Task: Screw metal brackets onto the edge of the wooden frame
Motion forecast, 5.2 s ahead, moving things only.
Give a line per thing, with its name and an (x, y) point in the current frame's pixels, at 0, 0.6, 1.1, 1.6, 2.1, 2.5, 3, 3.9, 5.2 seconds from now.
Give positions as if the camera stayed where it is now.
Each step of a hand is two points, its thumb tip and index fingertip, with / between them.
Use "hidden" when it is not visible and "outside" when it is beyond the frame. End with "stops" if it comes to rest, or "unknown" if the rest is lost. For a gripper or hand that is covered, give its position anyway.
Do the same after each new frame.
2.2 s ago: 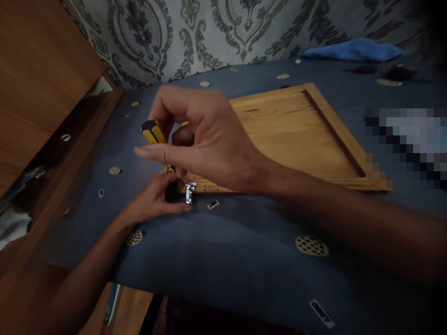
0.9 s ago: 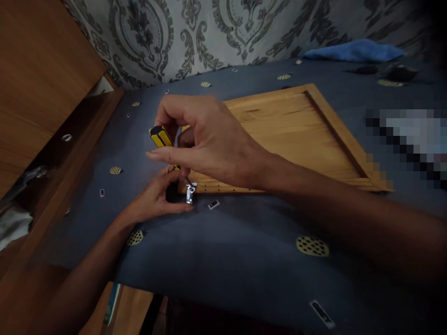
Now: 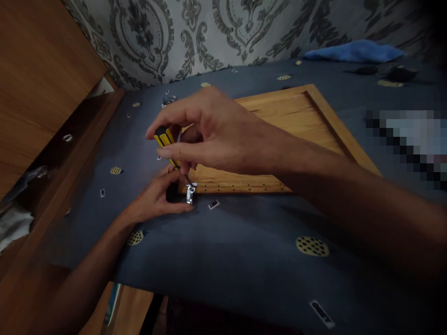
yellow and black screwdriver: (171, 154) (173, 155) (172, 154) (171, 138) (174, 150) (175, 151) (172, 156) hidden (173, 153)
right hand: (159, 151)/(157, 146) (161, 157)/(165, 155) (159, 156)/(167, 142) (140, 129)/(180, 127) (152, 149)/(188, 137) (158, 147)/(187, 141) (153, 160)/(182, 146) unknown

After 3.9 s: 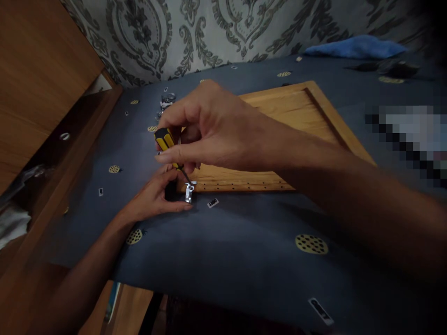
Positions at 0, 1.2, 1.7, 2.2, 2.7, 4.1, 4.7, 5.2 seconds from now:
yellow and black screwdriver: hidden (172, 151) (174, 153) (172, 154) (175, 138) (172, 155) (174, 148) (171, 153)

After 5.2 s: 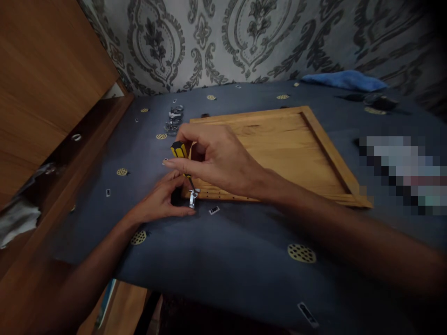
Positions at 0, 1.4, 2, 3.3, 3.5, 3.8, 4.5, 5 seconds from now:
yellow and black screwdriver: (184, 165) (185, 165) (187, 163) (186, 162) (185, 164) (187, 154) (186, 163) (184, 164)
right hand: (164, 160)/(184, 157) (161, 160)/(194, 154) (173, 160)/(168, 156) (169, 158)/(184, 156) (175, 162)/(190, 160) (164, 143)/(197, 142) (167, 157)/(195, 153) (170, 160)/(175, 159)

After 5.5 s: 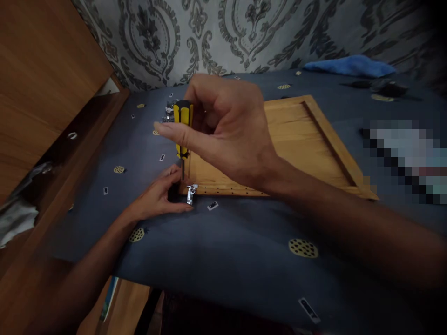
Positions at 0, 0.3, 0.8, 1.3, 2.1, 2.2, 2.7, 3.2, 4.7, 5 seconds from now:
yellow and black screwdriver: (182, 139) (180, 155) (179, 157) (177, 159) (180, 153) (181, 154) (180, 156) (182, 154) (178, 158) (176, 162)
left hand: (196, 205)/(189, 188) (197, 204)/(183, 193) (196, 205)/(184, 194) (195, 206)/(182, 194) (196, 205)/(181, 193) (196, 205)/(182, 193) (197, 204)/(184, 192) (196, 206)/(187, 190) (195, 204)/(181, 193) (192, 207)/(184, 192)
right hand: (145, 122)/(193, 132) (155, 145)/(189, 145) (153, 151)/(189, 148) (163, 157)/(174, 158) (154, 145)/(186, 147) (154, 146)/(186, 147) (157, 151)/(188, 149) (155, 146)/(191, 149) (166, 161)/(193, 150) (163, 166)/(187, 156)

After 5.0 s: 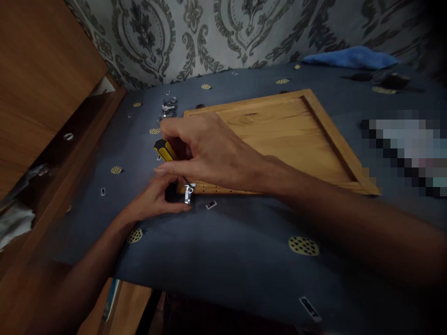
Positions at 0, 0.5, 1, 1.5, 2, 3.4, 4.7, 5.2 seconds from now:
yellow and black screwdriver: (172, 161) (173, 153) (172, 156) (171, 159) (174, 165) (182, 156) (165, 153) (182, 154)
left hand: (191, 206)/(182, 191) (194, 205)/(179, 193) (192, 206)/(180, 193) (192, 206)/(182, 190) (192, 207)/(187, 181) (194, 206)/(186, 188) (192, 205)/(189, 184) (193, 205)/(185, 188)
right hand: (159, 165)/(182, 155) (157, 155)/(189, 144) (160, 158)/(189, 150) (161, 160)/(182, 155) (158, 171)/(182, 159) (165, 149)/(186, 157) (139, 152)/(178, 149) (158, 147)/(191, 151)

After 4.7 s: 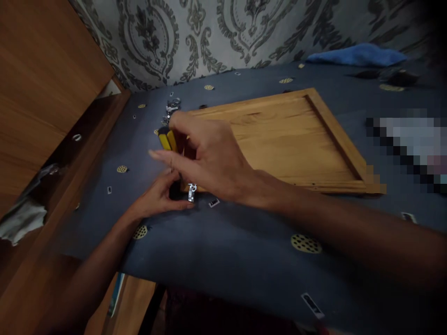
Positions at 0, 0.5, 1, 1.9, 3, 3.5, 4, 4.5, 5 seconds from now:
yellow and black screwdriver: (172, 152) (188, 152) (183, 159) (181, 158) (181, 159) (183, 156) (180, 159) (181, 163) (186, 140)
left hand: (197, 203)/(193, 183) (198, 203)/(189, 186) (197, 204)/(186, 190) (196, 203)/(187, 189) (196, 204)/(193, 183) (197, 205)/(189, 190) (196, 204)/(192, 186) stops
right hand: (147, 150)/(184, 147) (165, 146)/(196, 149) (164, 157)/(191, 155) (167, 161)/(192, 155) (150, 157)/(193, 160) (157, 156)/(191, 155) (161, 160)/(193, 159) (165, 164)/(172, 166) (158, 131)/(187, 139)

